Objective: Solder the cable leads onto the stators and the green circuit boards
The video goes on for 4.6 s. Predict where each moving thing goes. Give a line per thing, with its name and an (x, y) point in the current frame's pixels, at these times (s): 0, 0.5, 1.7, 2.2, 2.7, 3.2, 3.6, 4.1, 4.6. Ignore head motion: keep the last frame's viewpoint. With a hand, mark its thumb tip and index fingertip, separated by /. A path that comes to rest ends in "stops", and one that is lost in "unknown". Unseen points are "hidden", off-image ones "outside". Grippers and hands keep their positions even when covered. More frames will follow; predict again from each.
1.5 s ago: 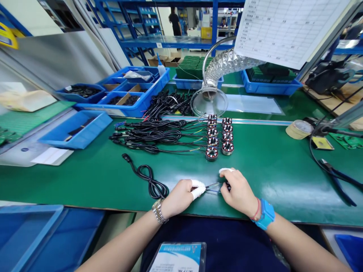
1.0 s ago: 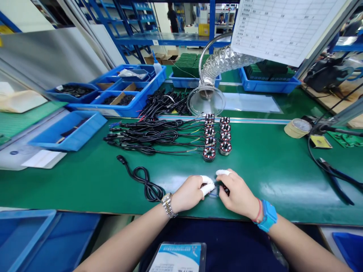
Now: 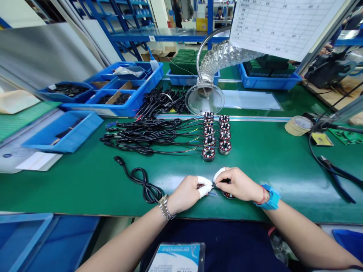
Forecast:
ring stator with copper coils: (227, 190) (225, 186) (227, 190) (226, 189) (226, 190) (227, 190) (217, 177) (206, 166) (206, 166)
bundled black cable: (146, 185) (145, 187) (150, 188) (149, 188) (149, 188) (143, 181) (135, 183) (124, 164) (103, 165)
left hand: (212, 189)/(207, 197) (212, 190)/(209, 200) (213, 197)/(216, 198) (215, 198)/(219, 197) (214, 197)/(217, 198) (179, 198)/(190, 185) (116, 184)/(131, 175) (129, 150)/(137, 142) (141, 134)/(145, 131)
right hand: (218, 184)/(216, 189) (218, 183)/(218, 189) (227, 200)/(222, 195) (224, 198)/(219, 197) (224, 197)/(220, 196) (229, 199)/(227, 187) (221, 186)/(216, 179) (227, 160)/(225, 151) (232, 153)/(230, 149)

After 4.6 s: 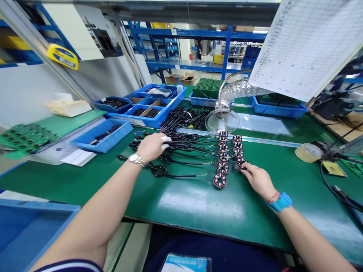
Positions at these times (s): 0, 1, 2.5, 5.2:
ring stator with copper coils: (241, 165) (219, 195) stops
ring stator with copper coils: (239, 154) (238, 155) (218, 215) (218, 215)
bundled black cable: (158, 147) (153, 174) stops
left hand: (167, 144)/(169, 142) (152, 156)/(155, 149) (138, 166)/(142, 158) unknown
right hand: (244, 171)/(242, 167) (240, 163)/(239, 156) (241, 160)/(241, 151) unknown

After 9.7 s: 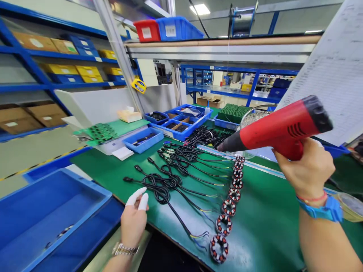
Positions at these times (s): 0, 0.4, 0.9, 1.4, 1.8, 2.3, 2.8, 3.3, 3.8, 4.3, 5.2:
red heat gun: (281, 127) (269, 134) (270, 136) (270, 136) (270, 136) (272, 135) (273, 135) (272, 135) (268, 136) (270, 134) (273, 136)
left hand: (148, 193)/(147, 188) (158, 195)/(153, 188) (158, 195)/(154, 189) (158, 195)/(155, 189) (158, 196)/(155, 190) (217, 166)/(218, 166) (227, 161)/(230, 156) (227, 160)/(232, 155) (225, 158)/(228, 155) (160, 171)/(157, 166) (151, 185)/(143, 182)
right hand: (273, 149)/(294, 143) (274, 148)/(286, 144) (276, 150)/(286, 145) (275, 150)/(285, 145) (275, 150)/(285, 145) (275, 150)/(287, 145) (276, 150)/(287, 145) (276, 151)/(287, 145) (273, 150)/(282, 144) (279, 149)/(286, 142) (283, 151)/(290, 144)

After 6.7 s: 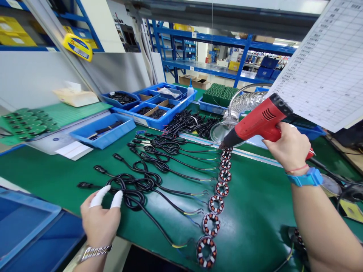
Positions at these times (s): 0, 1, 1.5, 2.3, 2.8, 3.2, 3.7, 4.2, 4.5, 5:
left hand: (121, 191)/(110, 186) (120, 192)/(109, 187) (120, 192)/(109, 187) (120, 192)/(109, 187) (109, 194)/(102, 187) (105, 190)/(96, 186) (106, 189)/(96, 186) stops
right hand: (268, 137)/(276, 130) (267, 138)/(276, 127) (268, 140)/(279, 129) (265, 137)/(275, 128) (270, 142)/(280, 130) (270, 142)/(279, 130) (270, 142)/(278, 130) (268, 141)/(275, 130) (269, 144)/(279, 134) (270, 147)/(281, 135)

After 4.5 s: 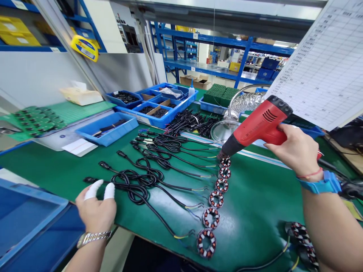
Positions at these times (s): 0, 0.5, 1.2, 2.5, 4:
red heat gun: (258, 124) (260, 126) (259, 127) (260, 129) (257, 134)
left hand: (113, 184)/(101, 181) (114, 184)/(102, 181) (114, 184)/(103, 180) (114, 184)/(103, 181) (95, 177)/(85, 176)
right hand: (267, 142)/(276, 132) (268, 144)/(279, 133) (268, 145)/(277, 133) (270, 149)/(279, 135) (268, 153)/(275, 139)

